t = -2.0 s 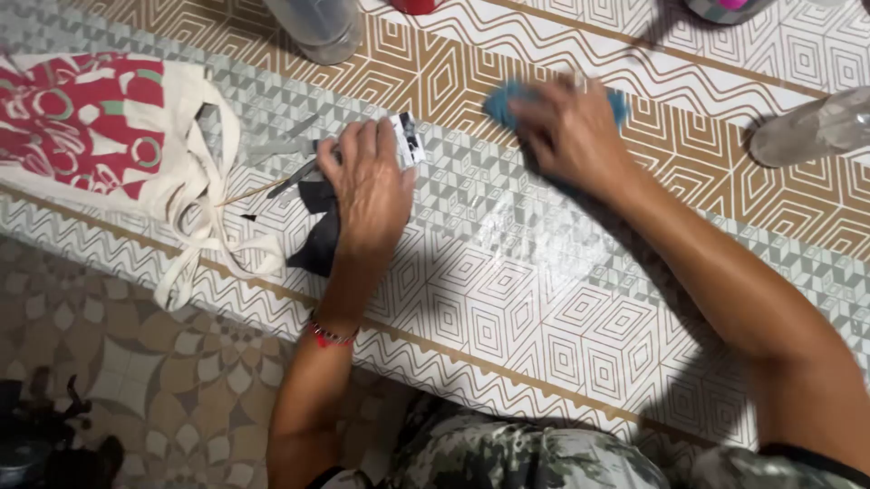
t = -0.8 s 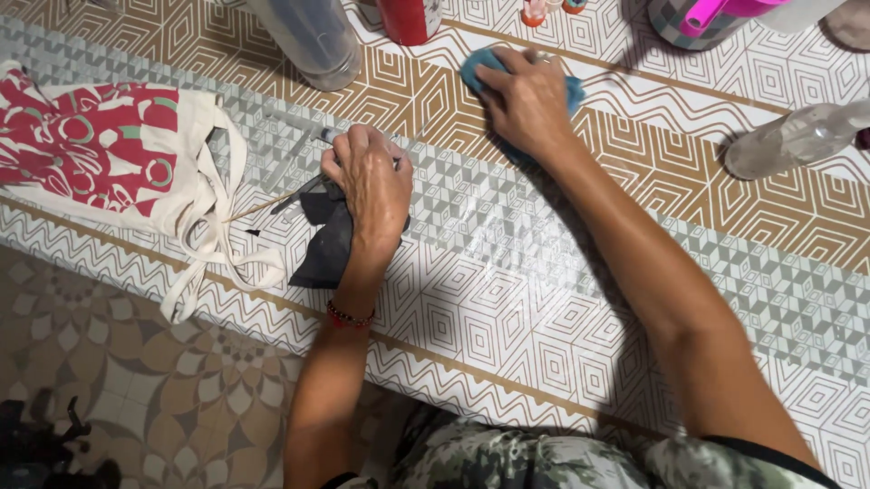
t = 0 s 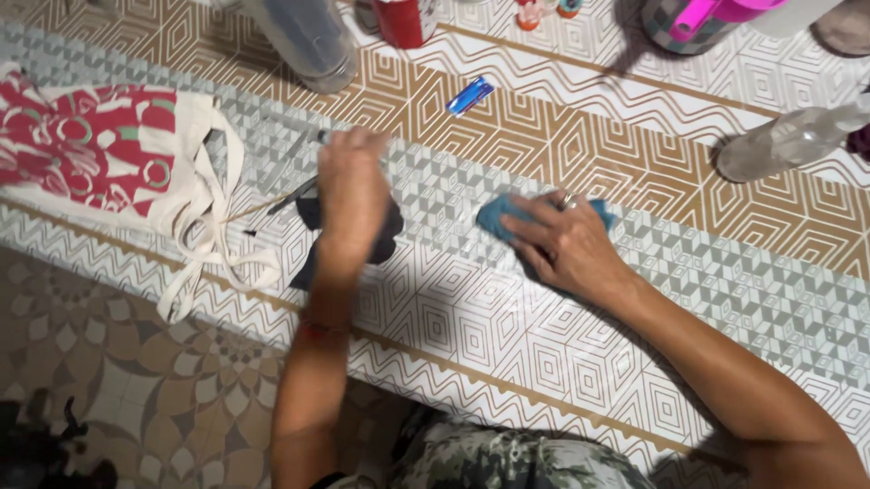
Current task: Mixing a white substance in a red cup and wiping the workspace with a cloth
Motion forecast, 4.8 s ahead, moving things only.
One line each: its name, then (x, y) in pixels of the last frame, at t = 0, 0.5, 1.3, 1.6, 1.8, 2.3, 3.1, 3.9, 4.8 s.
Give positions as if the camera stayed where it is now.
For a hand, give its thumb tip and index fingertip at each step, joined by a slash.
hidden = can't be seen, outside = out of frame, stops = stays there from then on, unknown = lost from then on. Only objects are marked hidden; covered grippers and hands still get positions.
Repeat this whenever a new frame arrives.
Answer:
teal cloth: (517, 216) (435, 146) (512, 153) (491, 139) (491, 135) (478, 142) (299, 191) (535, 338) (646, 227)
black cloth: (374, 234) (374, 234) (374, 234) (374, 234) (374, 234) (382, 221) (202, 245) (432, 194) (405, 192)
red cup: (405, 22) (405, 22) (405, 22) (405, 22) (405, 22) (405, 22) (405, 22) hidden (418, 7)
purple-tipped syringe: hidden (340, 175) (357, 148) (375, 102) (356, 108) stops
green-tipped syringe: hidden (329, 141) (316, 113) (350, 97) (338, 101) (312, 111) stops
thin wooden stick and dark tool: (281, 202) (304, 183) (323, 163) (355, 99) (337, 110) stops
left hand: (372, 162)/(392, 142) (295, 217)/(297, 195) (324, 174)/(321, 156) (329, 126)/(338, 99) (316, 125)/(305, 81) (383, 140)/(382, 146) (146, 266)/(134, 263) (389, 149)/(392, 144) (452, 0)/outside
right hand: (516, 243)/(503, 228) (447, 169)/(433, 143) (521, 172)/(512, 144) (495, 158)/(488, 127) (498, 158)/(488, 127) (488, 161)/(476, 136) (326, 200)/(295, 195) (511, 338)/(508, 357) (611, 253)/(581, 219)

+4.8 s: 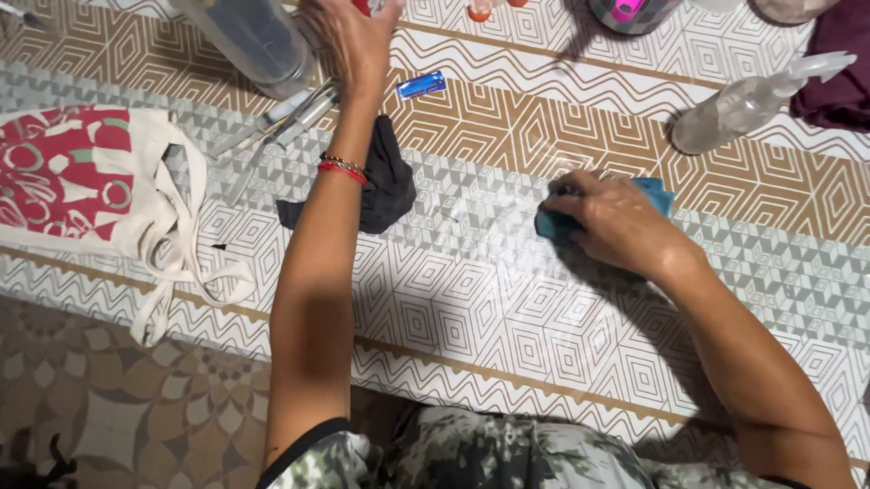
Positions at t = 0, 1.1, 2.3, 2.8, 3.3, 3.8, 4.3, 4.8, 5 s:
teal cloth: (598, 206) (642, 204) stops
red cup: (367, 7) (481, 177) (486, 171) (485, 176) (476, 182) (474, 182) (484, 186) (480, 189) (478, 190)
blue-handled spoon: hidden (523, 120) (530, 120) (528, 117) (507, 166) (548, 211) (499, 235) stops
flat metal spatula: (247, 177) (247, 177) (464, 169) (600, 59) (513, 142) (528, 191) (562, 149) (512, 169) (509, 165)
left hand: outside (509, 216)/(430, 130) (458, 225)/(451, 232) (520, 213)/(419, 137) (499, 200)/(448, 148) (505, 222)/(428, 144) (507, 219)/(482, 215) (504, 223)/(477, 220) (502, 222)/(476, 223)
right hand: (577, 235)/(545, 204) (511, 243)/(513, 242) (470, 215)/(444, 201) (637, 65)/(646, 16) (510, 159)/(501, 132) (552, 232)/(539, 217) (560, 144)/(531, 127) (509, 167)/(510, 158) (502, 164)/(503, 155)

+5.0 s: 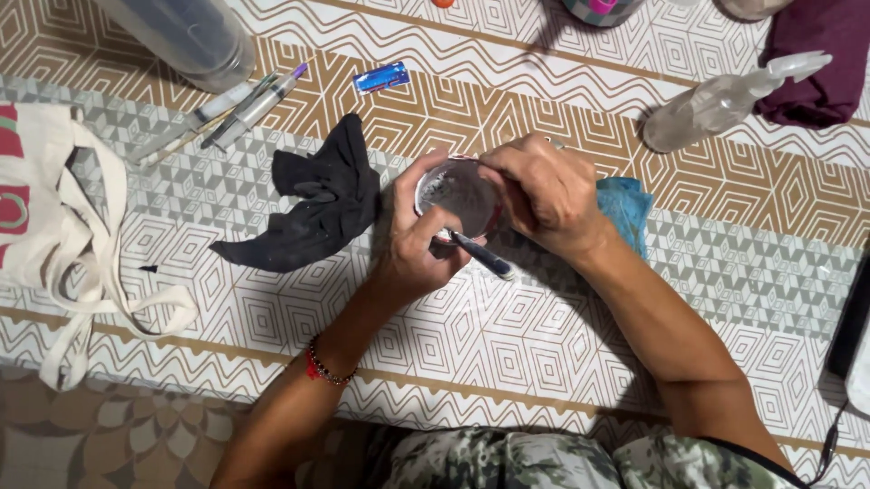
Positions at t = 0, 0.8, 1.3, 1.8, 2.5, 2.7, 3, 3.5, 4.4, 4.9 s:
blue-handled spoon: (478, 254) (486, 254) (491, 253) (494, 253) (510, 252) (508, 253) (487, 266) (470, 261) stops
flat metal spatula: (483, 164) (483, 166) (465, 162) (486, 166) (507, 156) (497, 151) (496, 154) (473, 174) (468, 173) (463, 175)
left hand: (484, 233)/(455, 235) (478, 231)/(455, 234) (473, 225)/(456, 234) (476, 223)/(460, 230) (446, 246)/(417, 133) (498, 258)/(415, 156) (481, 242)/(400, 143) (483, 252)/(403, 139) (482, 253)/(410, 141) (482, 252)/(411, 140)
right hand: (485, 170)/(486, 160) (492, 170)/(492, 159) (472, 174)/(473, 169) (500, 173)/(501, 163) (506, 161)/(508, 149) (506, 146)/(504, 142) (489, 154)/(489, 151) (486, 191)/(486, 178) (478, 186)/(475, 182) (467, 190)/(465, 180)

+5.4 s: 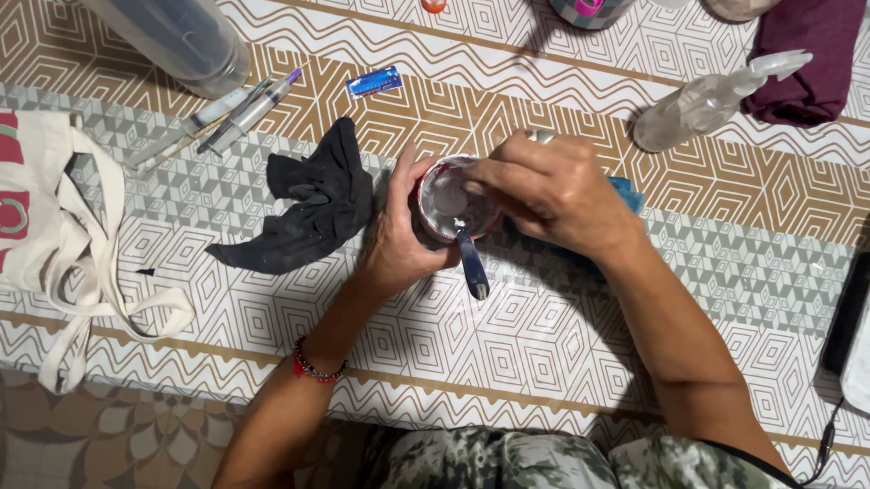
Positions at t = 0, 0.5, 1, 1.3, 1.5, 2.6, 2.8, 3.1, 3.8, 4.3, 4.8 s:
red cup: (458, 200) (459, 200) (463, 207) (464, 207) (466, 208) (473, 214) stops
blue-handled spoon: (472, 262) (477, 263) (501, 262) (504, 262) (505, 257) (519, 268) (519, 267) (523, 266) (521, 269) (530, 269) (531, 271)
flat metal spatula: (462, 174) (457, 176) (474, 185) (477, 195) (486, 185) (502, 186) (482, 191) (477, 193) (466, 200) (481, 199) (474, 199)
left hand: (471, 246)/(408, 145) (465, 243)/(433, 155) (475, 247)/(434, 170) (479, 248)/(437, 167) (480, 247)/(438, 167) (484, 260)/(452, 170) (484, 259)/(453, 171) (486, 261)/(453, 172) stops
right hand: (479, 184)/(476, 176) (470, 194)/(467, 181) (496, 198)/(488, 191) (497, 213)/(491, 208) (498, 195)/(497, 189) (519, 194)/(519, 186) (498, 196)/(498, 190) (501, 205)/(500, 197) (488, 211)/(486, 198) (501, 208)/(498, 202) (501, 209)/(497, 207)

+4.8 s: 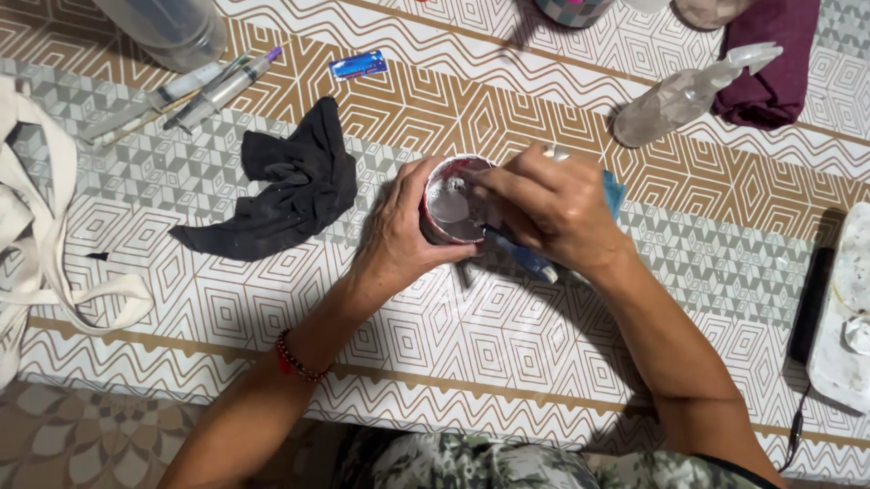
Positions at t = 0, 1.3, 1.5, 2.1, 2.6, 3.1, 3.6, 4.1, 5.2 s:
blue-handled spoon: (522, 255) (522, 259) (523, 258) (513, 263) (515, 263) (517, 265) (517, 264) (513, 266) (511, 273)
flat metal spatula: (466, 178) (467, 188) (478, 186) (480, 187) (485, 192) (471, 188) (493, 183) (491, 174) (476, 166)
left hand: (478, 250)/(441, 155) (477, 252)/(444, 160) (479, 252)/(444, 161) (472, 251)/(444, 161) (475, 251)/(444, 162) (473, 251)/(444, 163) (474, 250)/(445, 163) (475, 252)/(448, 164) (480, 258)/(456, 171)
right hand: (494, 188)/(490, 187) (491, 193)/(486, 189) (499, 199)/(496, 194) (504, 201)/(499, 191) (503, 203)/(502, 196) (486, 198)/(484, 191) (517, 191)/(511, 190) (502, 179)/(502, 174) (476, 155)/(484, 155)

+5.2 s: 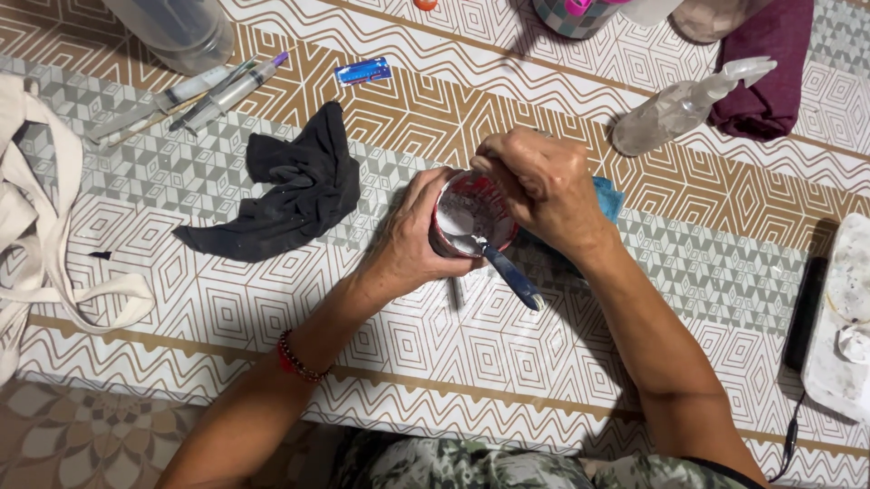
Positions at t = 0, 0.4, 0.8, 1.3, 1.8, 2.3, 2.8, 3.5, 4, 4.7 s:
red cup: (474, 215) (473, 216) (472, 218) (469, 195) (467, 197) stops
blue-handled spoon: (511, 276) (510, 276) (481, 279) (447, 248) (423, 234) stops
flat metal spatula: (478, 170) (467, 174) (461, 184) (477, 171) (472, 171) (484, 165) (470, 175) (462, 173) (487, 170) (481, 172)
left hand: (481, 261)/(459, 174) (483, 261)/(462, 178) (478, 270)/(450, 148) (490, 248)/(411, 143) (471, 246)/(433, 151) (468, 247)/(447, 151) stops
right hand: (479, 159)/(487, 159) (467, 167)/(472, 164) (471, 187)/(473, 180) (497, 180)/(497, 175) (499, 180)/(488, 172) (508, 171)/(492, 163) (494, 178)/(487, 178) (483, 177)/(479, 177) (512, 174)/(507, 178) (504, 177)/(501, 180)

